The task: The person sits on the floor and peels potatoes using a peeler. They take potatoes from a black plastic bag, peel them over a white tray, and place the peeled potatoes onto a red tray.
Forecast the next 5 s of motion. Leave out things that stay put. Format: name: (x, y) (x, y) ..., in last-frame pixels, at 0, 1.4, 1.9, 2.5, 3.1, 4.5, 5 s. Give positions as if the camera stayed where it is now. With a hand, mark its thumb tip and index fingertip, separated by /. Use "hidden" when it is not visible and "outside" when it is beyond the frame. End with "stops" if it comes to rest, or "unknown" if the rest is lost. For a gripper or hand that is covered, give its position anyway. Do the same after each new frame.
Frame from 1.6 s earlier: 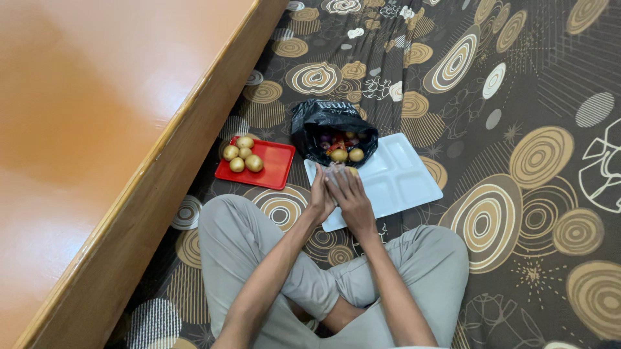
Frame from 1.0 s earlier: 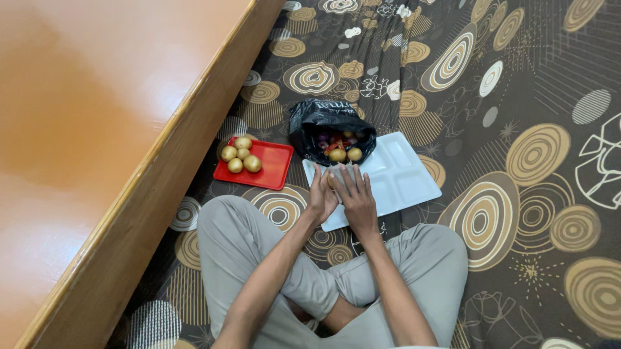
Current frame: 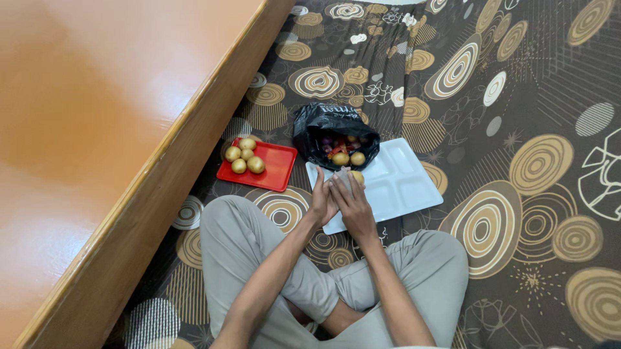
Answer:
yellow oval potato: (355, 178) (337, 183) (338, 189) (352, 182) (350, 181) (337, 182) (337, 184)

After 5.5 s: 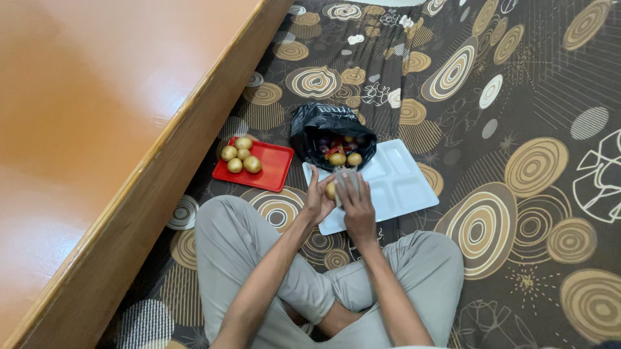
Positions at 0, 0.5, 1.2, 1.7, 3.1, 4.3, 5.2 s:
yellow oval potato: (333, 190) (332, 188) (343, 177) (343, 174) (344, 192) hidden hidden
small thin grey wipe: (345, 179) (345, 176) (329, 187) (333, 183) (358, 175) hidden hidden
left hand: (310, 167)/(346, 171) (306, 166)/(344, 167) (306, 165)/(345, 169) (323, 172)/(349, 172) (338, 180)/(349, 167) (332, 180)/(362, 188) (322, 174)/(357, 177)
right hand: (349, 199)/(338, 180) (349, 200)/(337, 180) (334, 207)/(319, 188) (342, 205)/(325, 186) (352, 194)/(354, 173) (334, 202)/(335, 187) (338, 202)/(335, 187)

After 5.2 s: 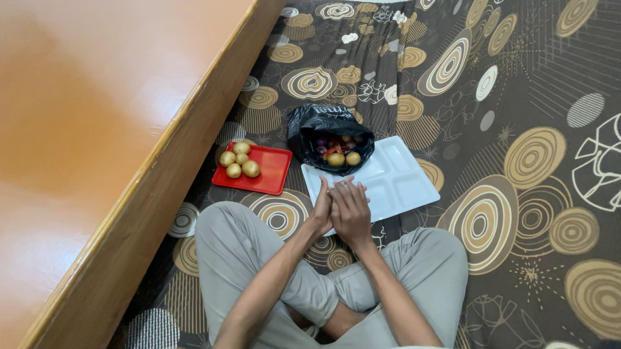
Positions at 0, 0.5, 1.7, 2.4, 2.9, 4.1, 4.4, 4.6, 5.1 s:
yellow oval potato: hidden (360, 196) (335, 194) hidden hidden hidden hidden (332, 195) hidden
small thin grey wipe: hidden hidden (344, 184) (353, 189) (360, 192) (333, 197) (326, 196) (336, 194) hidden

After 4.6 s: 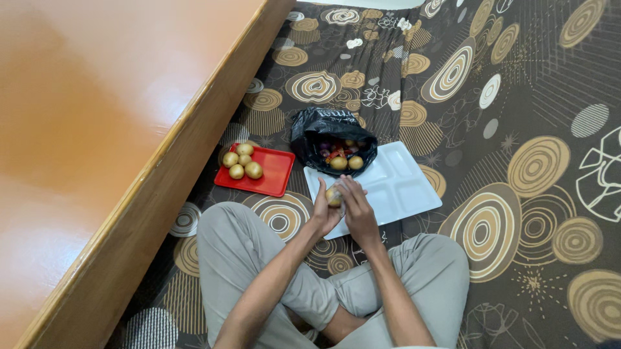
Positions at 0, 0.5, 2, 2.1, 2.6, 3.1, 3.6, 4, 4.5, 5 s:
yellow oval potato: (334, 196) hidden (346, 199) (345, 199) (342, 202) (338, 200) (341, 199) (342, 198) (340, 203) (338, 203)
small thin grey wipe: (339, 195) hidden (351, 198) hidden hidden hidden hidden hidden hidden hidden
left hand: (317, 177)/(350, 179) (325, 180)/(353, 182) (331, 183)/(357, 183) (328, 182)/(360, 184) (327, 183)/(362, 186) (323, 181)/(360, 188) (326, 181)/(356, 189) (331, 182)/(359, 190) (333, 185)/(360, 189) (324, 183)/(357, 188)

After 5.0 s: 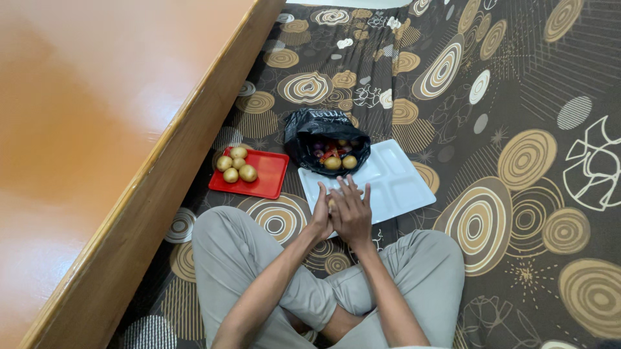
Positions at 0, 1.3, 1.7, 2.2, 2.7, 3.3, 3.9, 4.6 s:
yellow oval potato: (334, 203) (335, 200) (333, 200) (349, 196) (352, 192) (353, 194) (355, 198) hidden
left hand: (319, 183)/(352, 187) (303, 179)/(346, 178) (315, 179)/(350, 186) (309, 180)/(349, 185) (322, 182)/(351, 186) (323, 184)/(355, 187) (322, 186)/(358, 189) (311, 182)/(354, 187)
right hand: (334, 203)/(333, 190) (348, 198)/(348, 180) (338, 200)/(336, 184) (325, 209)/(324, 193) (327, 205)/(324, 189) (331, 203)/(329, 187) (333, 204)/(327, 185) (328, 206)/(326, 192)

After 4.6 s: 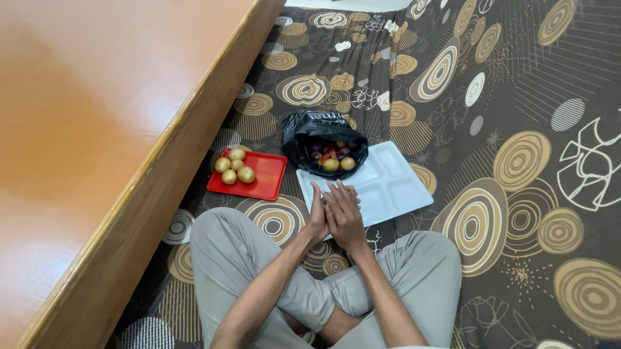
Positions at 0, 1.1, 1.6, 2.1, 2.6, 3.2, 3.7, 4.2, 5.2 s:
yellow oval potato: hidden (349, 201) (350, 200) (345, 194) (343, 196) (340, 196) (334, 191) (348, 191) (332, 196)
small thin grey wipe: hidden hidden hidden hidden hidden (352, 200) (342, 182) (340, 187) (334, 195)
left hand: (310, 183)/(352, 188) (312, 184)/(355, 189) (319, 184)/(354, 189) (317, 184)/(349, 187) (326, 186)/(351, 187) (325, 183)/(345, 188) (319, 183)/(344, 182) (326, 187)/(350, 186) (327, 189)/(348, 187)
right hand: (327, 207)/(325, 193) (314, 217)/(314, 197) (317, 216)/(314, 197) (320, 213)/(321, 191) (331, 208)/(329, 183) (350, 195)/(353, 184) (339, 203)/(339, 178) (333, 209)/(323, 185) (329, 205)/(332, 183)

